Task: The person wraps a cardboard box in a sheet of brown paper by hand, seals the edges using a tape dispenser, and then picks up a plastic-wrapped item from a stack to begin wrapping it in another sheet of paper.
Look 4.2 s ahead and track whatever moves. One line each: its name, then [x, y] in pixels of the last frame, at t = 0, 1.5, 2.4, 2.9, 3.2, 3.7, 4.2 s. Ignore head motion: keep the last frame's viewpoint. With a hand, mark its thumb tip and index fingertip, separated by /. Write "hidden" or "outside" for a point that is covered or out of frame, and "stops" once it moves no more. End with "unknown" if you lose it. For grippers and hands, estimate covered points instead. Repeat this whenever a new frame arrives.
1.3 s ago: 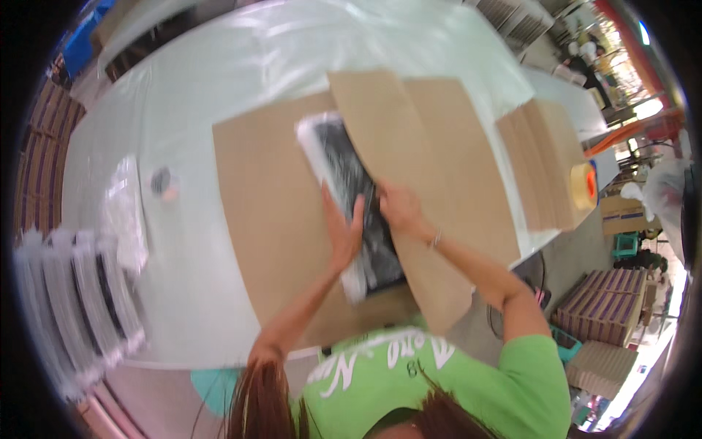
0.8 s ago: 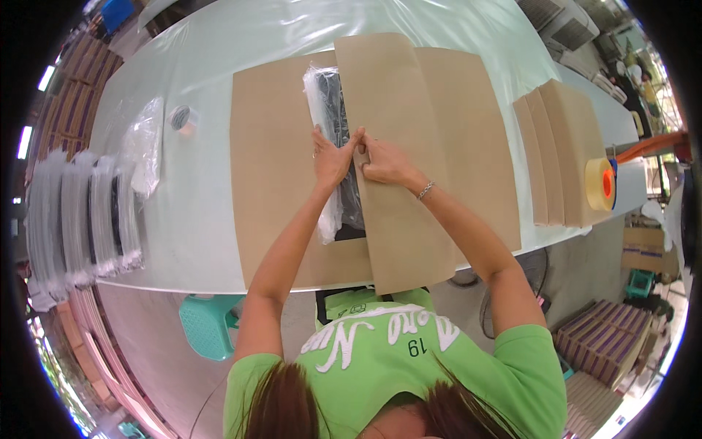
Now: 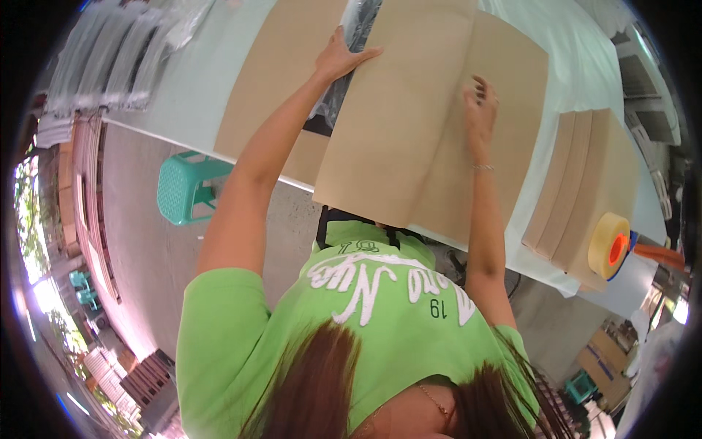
sheet of brown wrapping paper: [378, 99] [375, 87] [384, 84] [393, 83] [377, 90] [392, 87] [391, 84]
left hand: [381, 54]/[336, 26] [374, 61]/[330, 36] [375, 56]/[331, 33] [387, 51]/[344, 27] [379, 58]/[335, 33] [392, 58]/[346, 31] [364, 36]/[350, 34]
right hand: [467, 86]/[472, 78] [440, 17]/[444, 15] [449, 80]/[458, 74] [463, 45]/[479, 43] [421, 43]/[437, 25] [402, 45]/[409, 23] [399, 48]/[401, 27]

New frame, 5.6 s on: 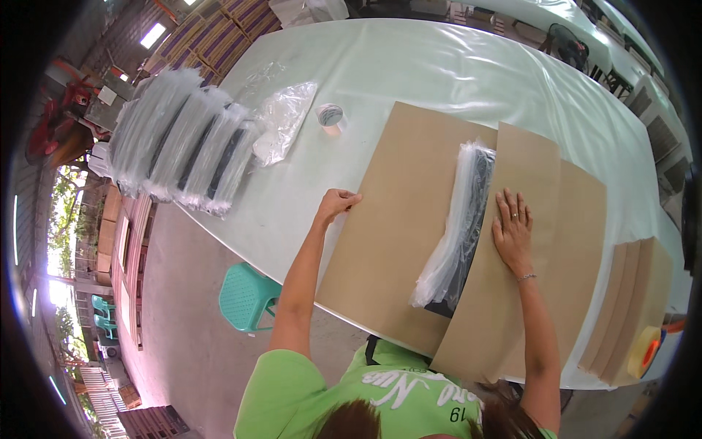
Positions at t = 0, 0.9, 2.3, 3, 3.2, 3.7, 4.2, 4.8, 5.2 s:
sheet of brown wrapping paper: [479, 241] [483, 229] [478, 258] [487, 259] [483, 253] [486, 258] [490, 247] [495, 228] [491, 230]
left hand: [362, 196]/[358, 201] [422, 180]/[399, 168] [504, 199]/[482, 204] [514, 224]/[495, 231] [514, 228]/[496, 235] [518, 234]/[505, 238] [523, 227]/[517, 243] stops
right hand: [498, 219]/[500, 194] [506, 201]/[507, 179] [501, 225]/[500, 203] [505, 224]/[507, 197] [500, 208]/[500, 181] [520, 204]/[520, 182] [513, 230]/[511, 201] [509, 236]/[507, 209] [507, 233]/[506, 205]

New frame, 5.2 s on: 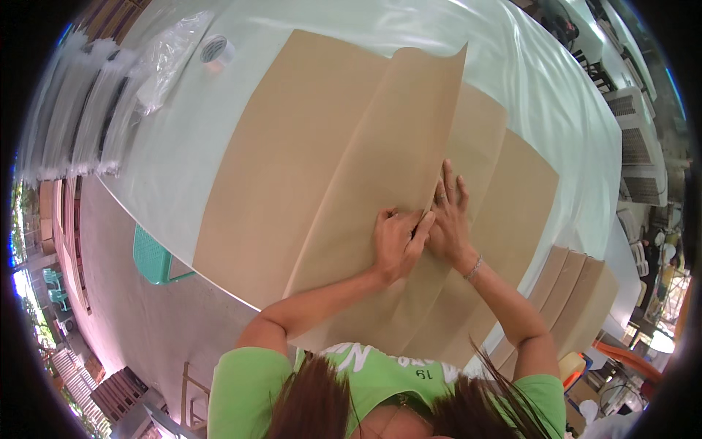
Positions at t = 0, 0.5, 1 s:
sheet of brown wrapping paper: [389, 203] [389, 219] [388, 229]
left hand: [429, 214]/[422, 232] [435, 206]/[420, 220] [404, 182]/[403, 208]
right hand: [413, 209]/[419, 173] [435, 198]/[435, 177] [414, 221]/[428, 219]

